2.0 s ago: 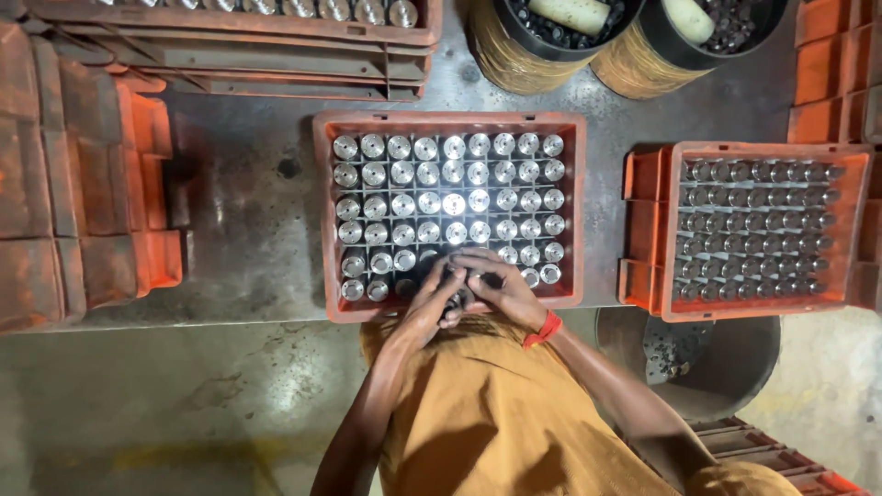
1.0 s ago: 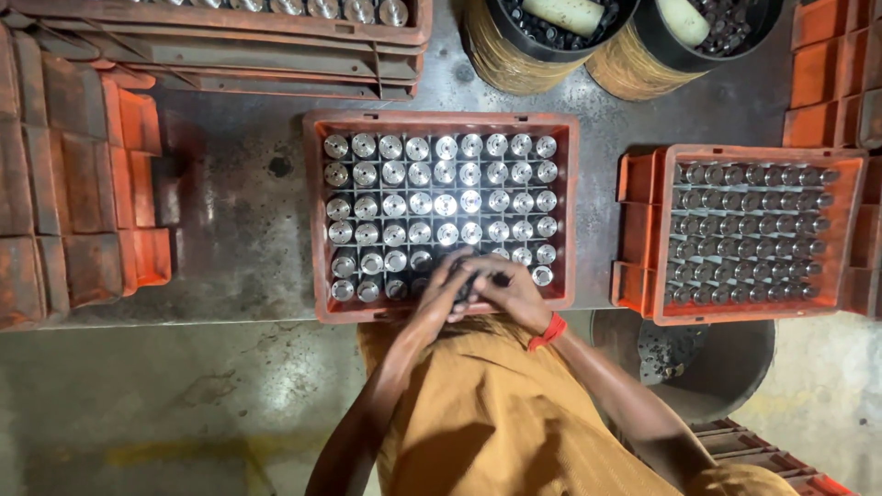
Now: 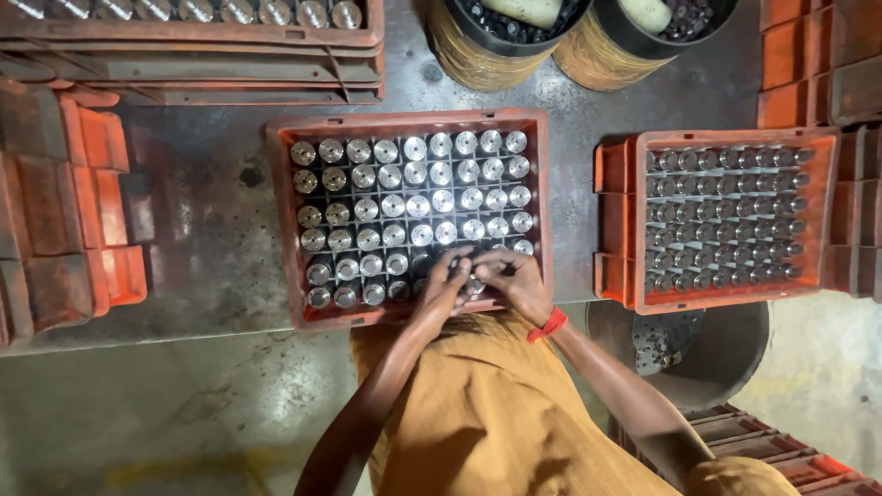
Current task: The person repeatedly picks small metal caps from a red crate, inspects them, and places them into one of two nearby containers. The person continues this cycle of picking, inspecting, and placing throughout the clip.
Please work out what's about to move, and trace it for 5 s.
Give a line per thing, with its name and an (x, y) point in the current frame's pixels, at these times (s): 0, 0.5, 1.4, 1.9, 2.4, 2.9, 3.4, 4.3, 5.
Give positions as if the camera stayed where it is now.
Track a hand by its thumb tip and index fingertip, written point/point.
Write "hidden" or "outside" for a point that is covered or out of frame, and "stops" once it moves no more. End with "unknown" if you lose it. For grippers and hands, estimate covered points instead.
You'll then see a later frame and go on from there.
handful of small dark caps: (456, 276) (436, 281) (439, 283) (402, 294) (318, 301) (340, 294) (345, 287) (369, 273) (332, 287)
left hand: (465, 265)/(470, 253) (437, 258)/(441, 258) (437, 262)/(445, 263) (400, 272)/(412, 265) (293, 281)/(314, 276) (329, 271)/(340, 264) (338, 270)/(342, 252) (369, 261)/(372, 249) (337, 274)/(333, 269)
right hand: (480, 269)/(477, 260) (492, 253)/(499, 247) (523, 245)/(530, 238) (419, 276)/(416, 264) (327, 229)/(335, 220) (371, 241)/(373, 229) (357, 243)/(355, 232) (382, 264)/(375, 258) (435, 203)/(437, 195)

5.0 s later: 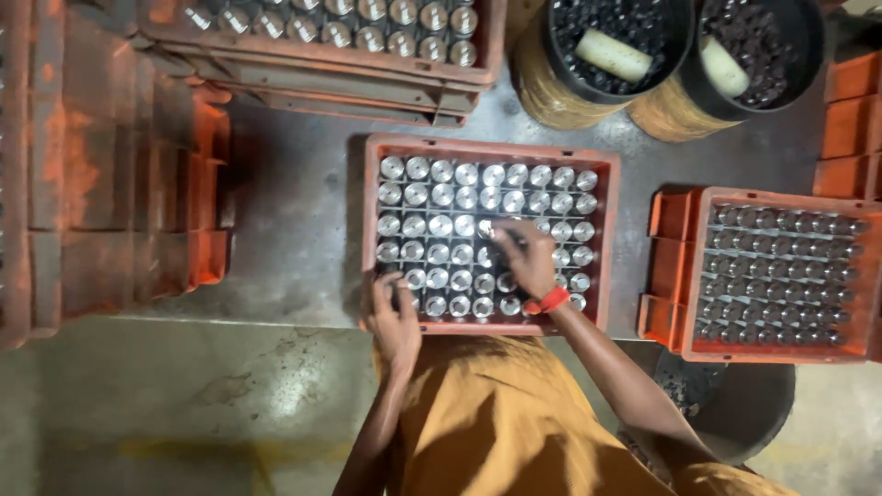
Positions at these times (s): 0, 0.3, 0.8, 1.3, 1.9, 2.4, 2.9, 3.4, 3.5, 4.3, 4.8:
handful of small dark caps: hidden hidden (728, 34) (748, 42) (759, 74) (513, 264) (455, 290) (436, 295) (438, 305) (455, 306) (450, 303)
left hand: (401, 284)/(398, 279) (399, 281)/(390, 280) (384, 280)/(373, 278) (384, 280)/(373, 282) (387, 271)/(375, 271) (461, 259)/(477, 256) (452, 258)/(467, 265) (427, 277)/(439, 273) (433, 282)/(447, 277) (465, 292)/(463, 271) (440, 281)/(453, 287)
right hand: (501, 230)/(502, 222) (714, 90)/(712, 86) (709, 6)/(726, 1) outside/(749, 1) (792, 41)/(771, 48) (524, 244)/(514, 251) (497, 257)/(494, 248) (503, 261)/(501, 251) (499, 263)/(501, 249) (488, 281)/(483, 269) (508, 262)/(508, 258)

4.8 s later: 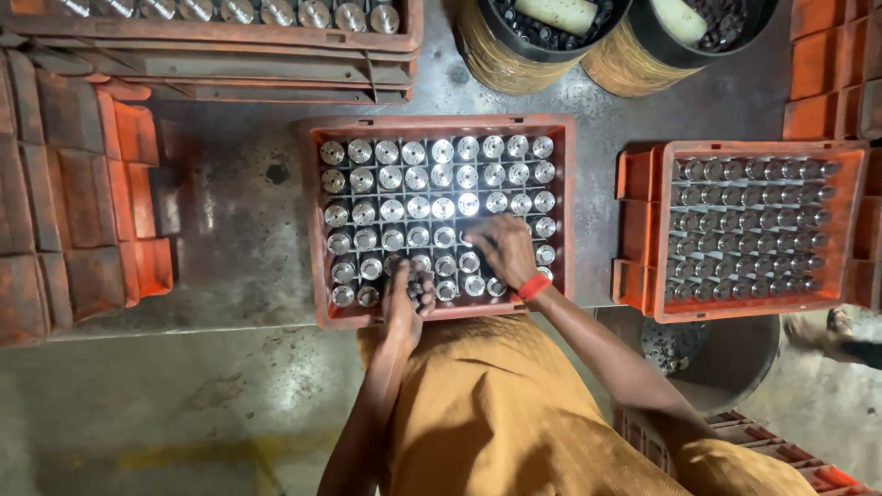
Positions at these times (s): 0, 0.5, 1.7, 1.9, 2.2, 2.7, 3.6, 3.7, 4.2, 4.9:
handful of small dark caps: (418, 285) (459, 293) (454, 284) (455, 285) (477, 296) (456, 287) (352, 291) (350, 288) (369, 275) (373, 261)
left hand: (405, 263)/(419, 268) (462, 270)/(469, 268) (450, 260)/(462, 268) (454, 257)/(464, 266) (481, 268)/(483, 274) (460, 265)/(464, 264) (337, 269)/(348, 270) (335, 271)/(347, 264) (362, 262)/(363, 248) (374, 254)/(375, 242)
right hand: (471, 237)/(472, 233) (477, 274)/(469, 264) (512, 235)/(518, 228) (509, 227)/(515, 219) (496, 278)/(492, 261) (538, 222)/(549, 217) (355, 219)/(356, 210) (348, 213)/(349, 206) (377, 269)/(369, 263) (382, 251)/(375, 241)

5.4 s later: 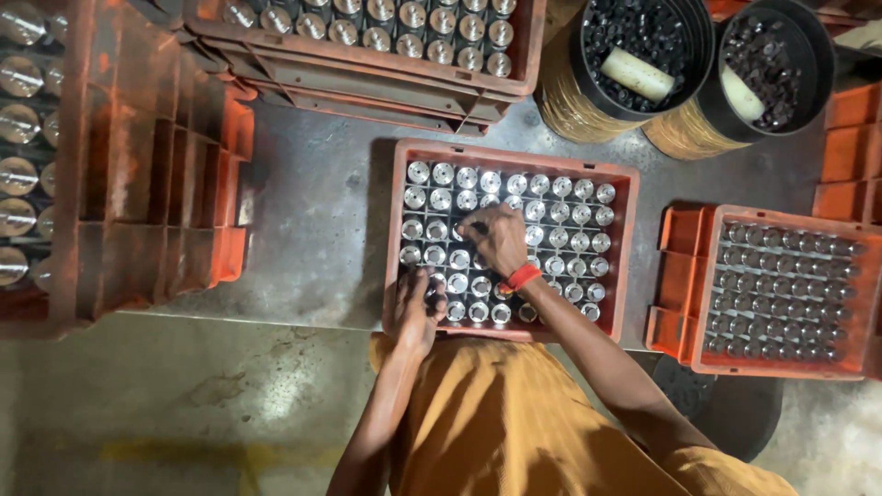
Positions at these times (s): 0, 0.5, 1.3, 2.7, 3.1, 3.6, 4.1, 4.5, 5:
handful of small dark caps: (429, 298) (443, 298) (451, 301) hidden hidden hidden hidden hidden hidden
handful of small dark caps: hidden hidden hidden (730, 55) (776, 62) (762, 79) (568, 245) (478, 288) (470, 274)
left hand: (423, 274)/(431, 274) (439, 279)/(446, 273) (463, 291)/(467, 283) (419, 382)/(421, 375) (446, 354)/(446, 346) (458, 353)/(459, 344) (518, 293)/(523, 274) (461, 275)/(486, 266) (447, 257)/(472, 246)
right hand: (458, 226)/(464, 223) (478, 259)/(477, 253) (496, 275)/(494, 267) (715, 49)/(716, 53) (770, 38)/(766, 40) (793, 29)/(785, 34) (564, 224)/(554, 227) (476, 282)/(478, 280) (549, 251)/(557, 244)

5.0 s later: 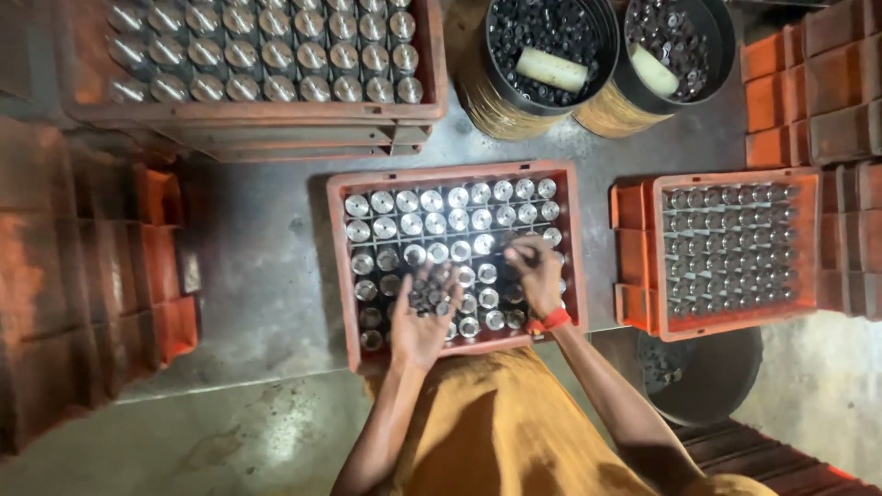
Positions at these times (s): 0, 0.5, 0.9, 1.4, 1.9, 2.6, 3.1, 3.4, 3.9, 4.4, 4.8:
handful of small dark caps: (431, 291) (436, 299) (460, 300) (453, 292) (457, 296) (467, 302) (458, 302) (469, 301) (477, 314) stops
left hand: (406, 278)/(428, 263) (410, 288)/(425, 267) (437, 286)/(457, 271) (434, 280)/(452, 265) (437, 283)/(457, 262) (453, 285)/(476, 268) (442, 287)/(462, 268) (454, 283)/(477, 263) (466, 295)/(486, 287) (459, 287)/(480, 275) (463, 290)/(473, 294)
right hand: (506, 251)/(512, 242) (477, 239)/(481, 233) (489, 325)/(483, 311) (510, 245)/(510, 239) (510, 263)/(507, 253) (535, 247)/(533, 239) (519, 237)/(519, 233) (517, 281)/(515, 265) (518, 309)/(516, 296) (554, 255)/(554, 249) (543, 232)/(548, 224)

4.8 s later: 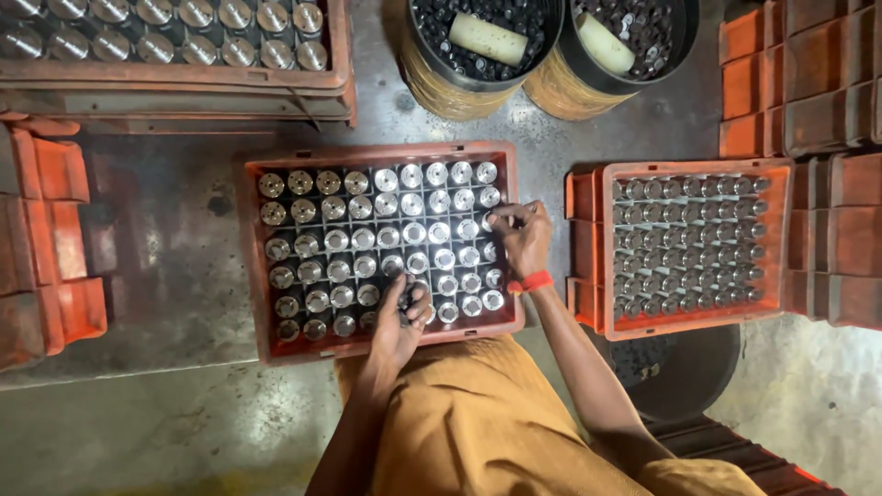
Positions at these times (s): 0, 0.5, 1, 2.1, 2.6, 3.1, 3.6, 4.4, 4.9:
handful of small dark caps: (409, 299) (405, 319) (329, 331) (323, 303) (335, 306) (323, 311) (322, 310) (315, 296) (350, 301)
left hand: (400, 279)/(410, 283) (408, 300)/(420, 278) (318, 307)/(332, 299) (307, 281)/(311, 269) (334, 286)/(341, 262) (317, 285)/(329, 279) (315, 285)/(322, 281) (320, 279)/(323, 261) (337, 284)/(353, 279)
right hand: (491, 219)/(497, 211) (418, 312)/(409, 302) (341, 237)/(342, 227) (327, 205)/(334, 197) (346, 279)/(338, 272) (384, 203)/(392, 190) (360, 197)/(361, 187) (343, 210)/(343, 208) (383, 203)/(389, 195)

